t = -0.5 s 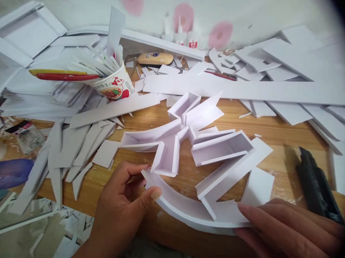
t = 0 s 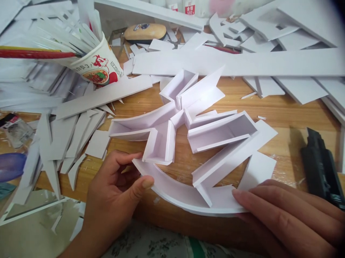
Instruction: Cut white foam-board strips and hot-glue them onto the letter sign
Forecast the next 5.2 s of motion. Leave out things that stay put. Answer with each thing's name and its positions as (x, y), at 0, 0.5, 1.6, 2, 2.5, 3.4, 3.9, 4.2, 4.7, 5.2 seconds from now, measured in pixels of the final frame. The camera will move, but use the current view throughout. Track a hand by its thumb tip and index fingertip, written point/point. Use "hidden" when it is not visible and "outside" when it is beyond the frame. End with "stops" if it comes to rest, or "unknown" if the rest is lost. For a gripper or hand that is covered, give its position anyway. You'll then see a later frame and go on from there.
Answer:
curved white foam-board strip: (184, 199) (184, 201) (165, 181) (166, 186) (161, 185) (157, 177) (161, 183) (159, 184) stops
left hand: (153, 172)/(144, 158) (151, 172)/(140, 160) (154, 168)/(143, 159) (149, 168)/(143, 163) (135, 156)/(136, 170) (140, 155)/(141, 159) (137, 159)/(137, 169) stops

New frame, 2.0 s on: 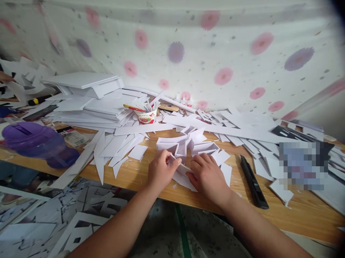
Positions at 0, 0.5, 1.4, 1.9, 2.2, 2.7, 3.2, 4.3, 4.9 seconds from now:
left hand: (177, 159)/(172, 159) (172, 151)/(168, 162) stops

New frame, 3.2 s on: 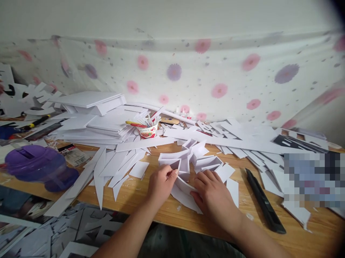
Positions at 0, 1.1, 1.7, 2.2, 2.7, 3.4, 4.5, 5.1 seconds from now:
curved white foam-board strip: (185, 186) (187, 187) (185, 186) (185, 187) (185, 186) (185, 187) (186, 186) (201, 192)
right hand: (195, 190)/(193, 189) (194, 191)/(195, 189) (194, 190)/(194, 189) (195, 189)/(195, 188) (195, 190)/(195, 189) (195, 190)/(194, 189) (195, 190)/(195, 188) (230, 201)/(229, 189)

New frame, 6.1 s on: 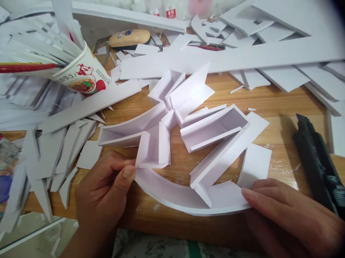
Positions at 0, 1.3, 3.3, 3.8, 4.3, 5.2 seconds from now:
curved white foam-board strip: (186, 201) (186, 202) hidden (186, 202) (189, 203) (178, 205)
right hand: (249, 207)/(234, 188) (256, 210)/(248, 193) unknown

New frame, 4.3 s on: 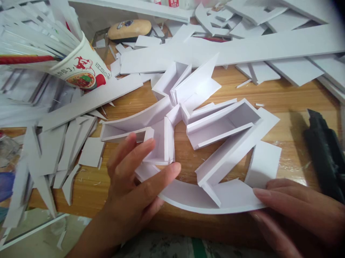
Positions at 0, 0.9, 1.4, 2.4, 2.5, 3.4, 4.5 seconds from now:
curved white foam-board strip: (195, 201) (185, 203) (173, 197) hidden hidden (160, 204) (175, 196)
left hand: (156, 181)/(173, 170) (168, 181)/(178, 171) (168, 181)/(177, 167) (160, 180)/(150, 169) (158, 186)/(146, 180) (173, 211)/(151, 192) (158, 201)/(154, 187)

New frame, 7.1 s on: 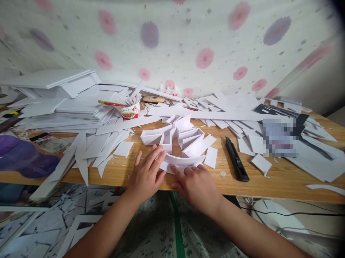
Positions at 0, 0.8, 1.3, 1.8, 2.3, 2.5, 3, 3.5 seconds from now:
right hand: (175, 183)/(173, 167) (194, 178)/(191, 167) (191, 183)/(188, 169) (190, 176)/(187, 169) (191, 174)/(193, 172) (189, 178)/(190, 170) (194, 172)/(189, 168) (194, 174)/(191, 169)

